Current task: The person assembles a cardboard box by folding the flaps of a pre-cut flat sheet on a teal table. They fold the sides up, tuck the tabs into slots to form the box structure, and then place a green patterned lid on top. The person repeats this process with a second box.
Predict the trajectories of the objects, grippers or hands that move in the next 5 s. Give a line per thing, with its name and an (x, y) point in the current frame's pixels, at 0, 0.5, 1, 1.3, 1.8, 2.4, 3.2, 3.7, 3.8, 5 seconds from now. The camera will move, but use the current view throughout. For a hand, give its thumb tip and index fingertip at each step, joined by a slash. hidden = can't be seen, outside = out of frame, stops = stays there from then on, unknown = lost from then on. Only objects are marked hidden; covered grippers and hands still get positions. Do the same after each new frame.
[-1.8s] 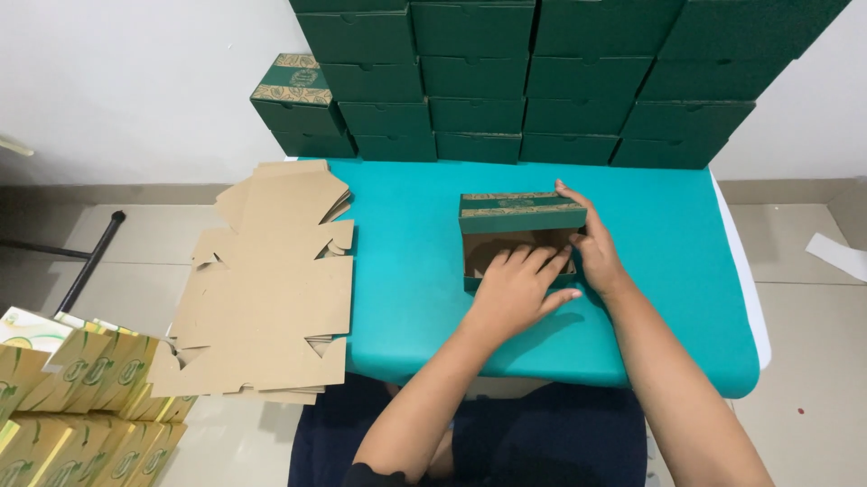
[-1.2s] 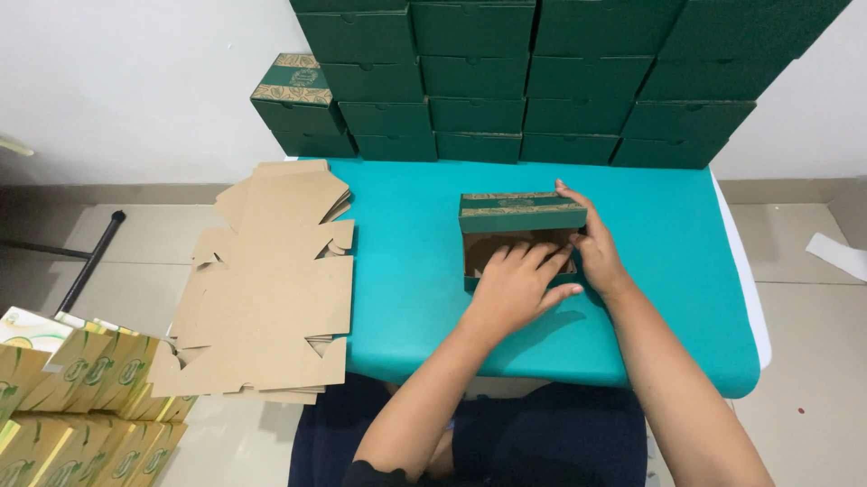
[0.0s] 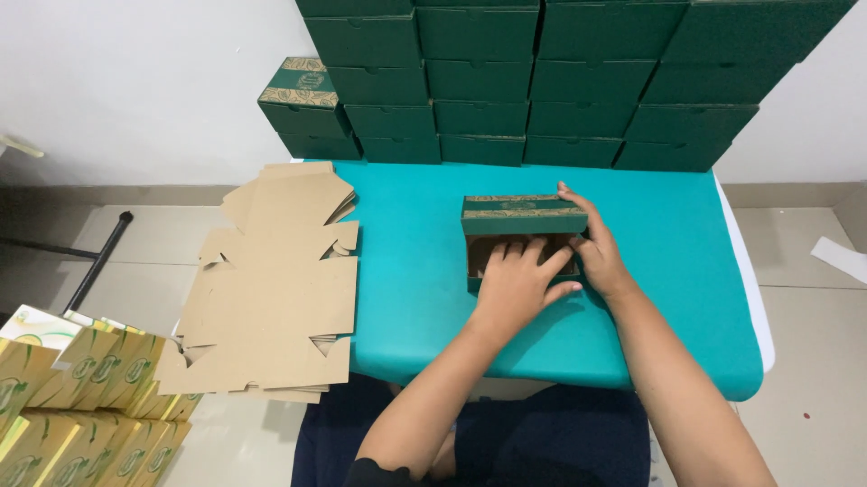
green patterned cardboard box: (523, 239) (524, 237) (523, 239) (524, 238) (524, 242) (523, 240) (523, 239) (524, 239) (522, 241) (505, 250)
left hand: (581, 283)/(571, 247) (574, 281)/(568, 249) (572, 278)/(566, 249) (574, 275)/(568, 247) (472, 278)/(465, 256) (473, 256)/(477, 211) (456, 246)/(478, 217) (456, 247)/(481, 218) (456, 248)/(481, 220) (441, 234)/(464, 210)
right hand: (571, 238)/(557, 192) (574, 241)/(556, 193) (574, 235)/(560, 187) (573, 242)/(557, 193) (576, 243)/(557, 196) (587, 253)/(555, 200) (559, 220)/(563, 194) (584, 213)/(580, 189) (602, 209)/(603, 183) (572, 261)/(571, 258)

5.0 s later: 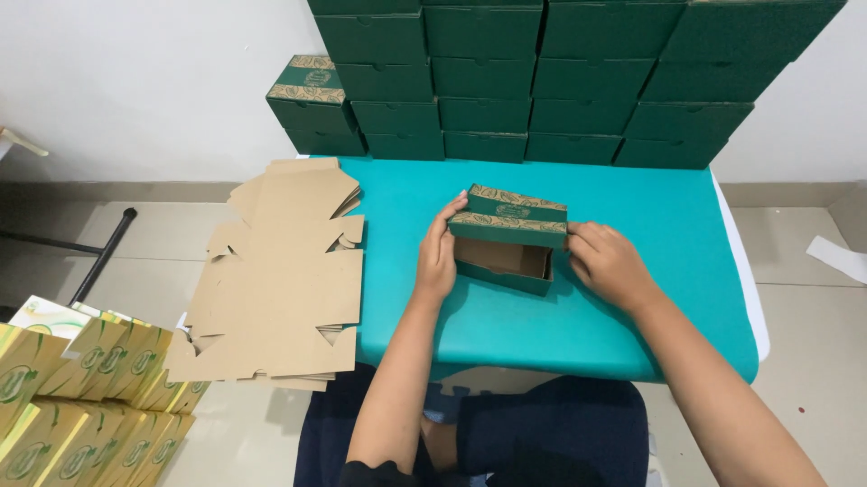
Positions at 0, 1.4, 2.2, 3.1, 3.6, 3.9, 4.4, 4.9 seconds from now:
left hand: (445, 222)/(467, 199) (431, 226)/(445, 205) (460, 221)/(458, 174) (561, 262)/(564, 231) (563, 268)/(562, 226) (461, 253)/(454, 237) (467, 255)/(464, 261) (483, 268)/(481, 250)
right hand: (571, 251)/(570, 248) (579, 218)/(563, 194) (569, 214)/(570, 224) (569, 218)/(562, 201) (568, 209)/(562, 195) (574, 216)/(576, 195) (571, 252)/(574, 258) (559, 264)/(559, 247)

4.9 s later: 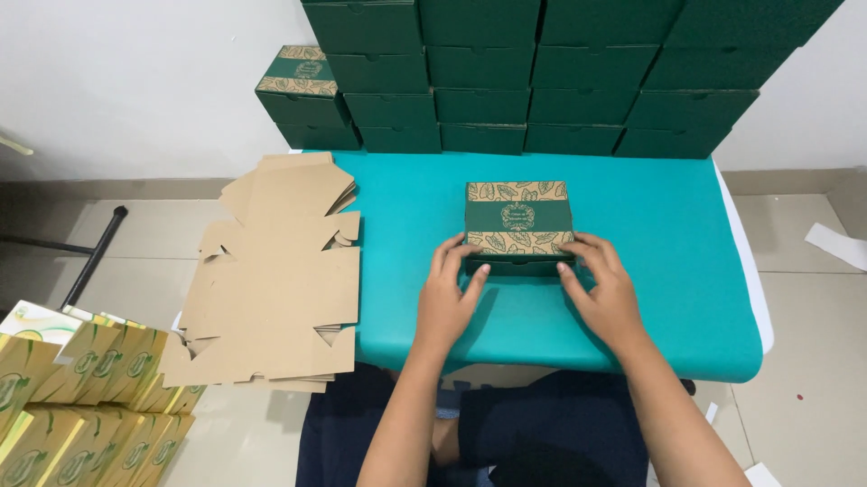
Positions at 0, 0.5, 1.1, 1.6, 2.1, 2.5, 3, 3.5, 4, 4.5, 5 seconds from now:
green patterned cardboard box: (519, 229) (519, 230) (519, 231) (520, 231) (415, 238) (258, 160) (278, 64) (278, 52) stops
pre-cut cardboard box sheet: (274, 271) (274, 271) (274, 271) (274, 271) (274, 271) (274, 271) (274, 271) (274, 271) (267, 278) (261, 262) (529, 280)
left hand: (484, 268)/(482, 250) (468, 267)/(460, 242) (476, 276)/(463, 253) (475, 276)/(464, 255) (418, 329)/(354, 279) (269, 222)/(198, 194) (280, 103)/(227, 79) (267, 124)/(233, 98) (224, 401)/(209, 347) (186, 371)/(197, 349) (475, 355)/(497, 338)
right hand: (563, 263)/(562, 245) (569, 268)/(561, 254) (569, 268)/(563, 253) (570, 268)/(563, 254) (481, 293)/(487, 256) (325, 238)/(332, 173) (312, 129)/(322, 97) (333, 161)/(329, 129) (354, 377)/(324, 346) (307, 310)/(292, 305) (650, 337)/(642, 342)

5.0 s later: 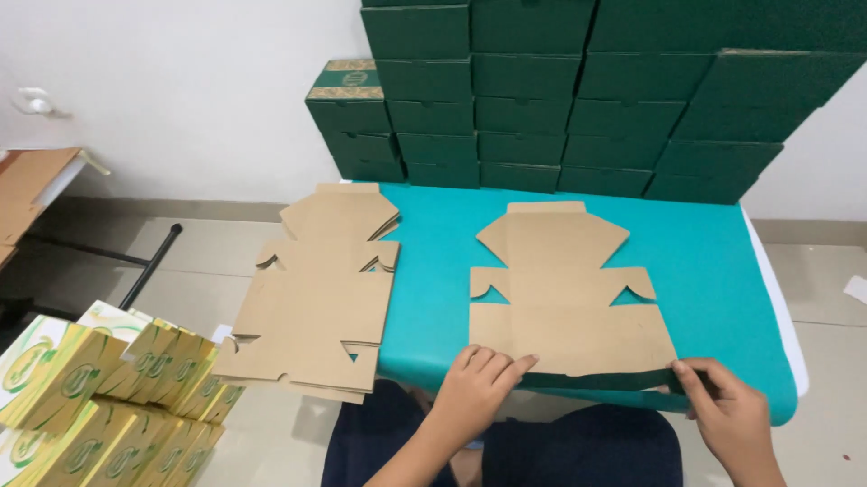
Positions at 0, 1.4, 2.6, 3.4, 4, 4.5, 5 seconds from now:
left hand: (511, 372)/(532, 357) (543, 444)/(541, 377) (590, 460)/(594, 442) (572, 411)/(558, 355) (513, 347)/(482, 305) (513, 327)/(485, 290) (551, 434)/(542, 355)
right hand: (682, 367)/(674, 373) (617, 400)/(606, 370) (644, 366)/(621, 343) (590, 382)/(589, 363) (602, 366)/(614, 329) (621, 367)/(626, 336) (584, 365)/(570, 340)

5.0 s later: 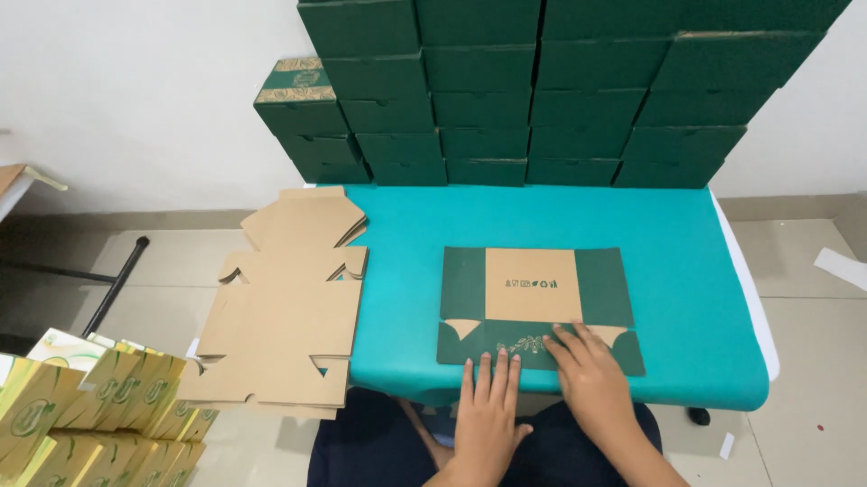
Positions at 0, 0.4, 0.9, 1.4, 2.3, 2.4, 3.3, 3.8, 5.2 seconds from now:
pre-cut cardboard box sheet: (535, 308) (536, 308) (535, 319) (550, 269) (540, 302) stops
left hand: (532, 434)/(517, 356) (532, 432)/(518, 358) (528, 448)/(514, 374) (491, 381)/(482, 330) (408, 360)/(397, 324) (398, 361)/(387, 326) (441, 370)/(430, 338) (433, 378)/(433, 338) (459, 374)/(456, 336)
right hand: (561, 363)/(546, 338) (606, 377)/(593, 367) (609, 286)/(631, 284) (626, 288)/(625, 269) (470, 406)/(473, 347) (460, 407)/(458, 350) (444, 394)/(438, 344) (494, 374)/(484, 355) (554, 389)/(539, 350)

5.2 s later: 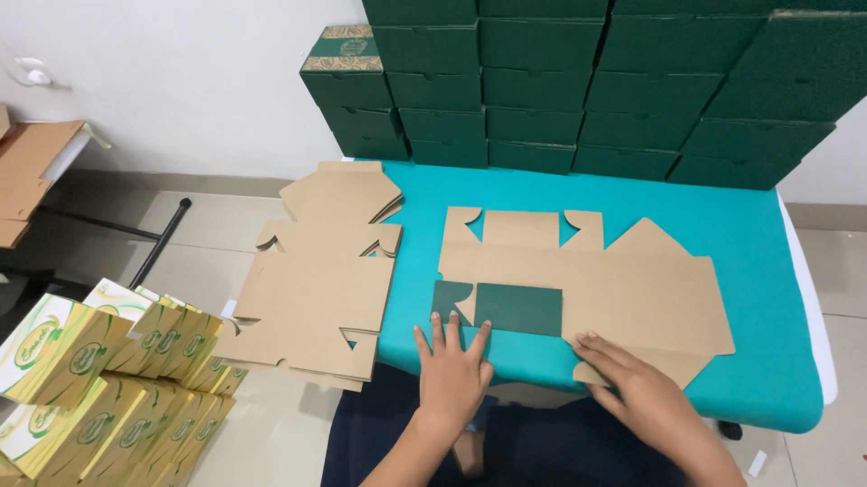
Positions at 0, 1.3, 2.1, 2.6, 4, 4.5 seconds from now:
pre-cut cardboard box sheet: (576, 292) (574, 290) (566, 288) (552, 284) (547, 280) (586, 302)
left hand: (487, 361)/(488, 322) (603, 393)/(585, 326) (586, 400)/(578, 325) (626, 407)/(586, 325) (645, 440)/(657, 347) (635, 477)/(649, 444)
right hand: (586, 387)/(573, 346) (582, 350)/(589, 315) (675, 360)/(670, 348) (628, 348)/(627, 331) (643, 249)/(651, 218) (688, 306)/(683, 309)

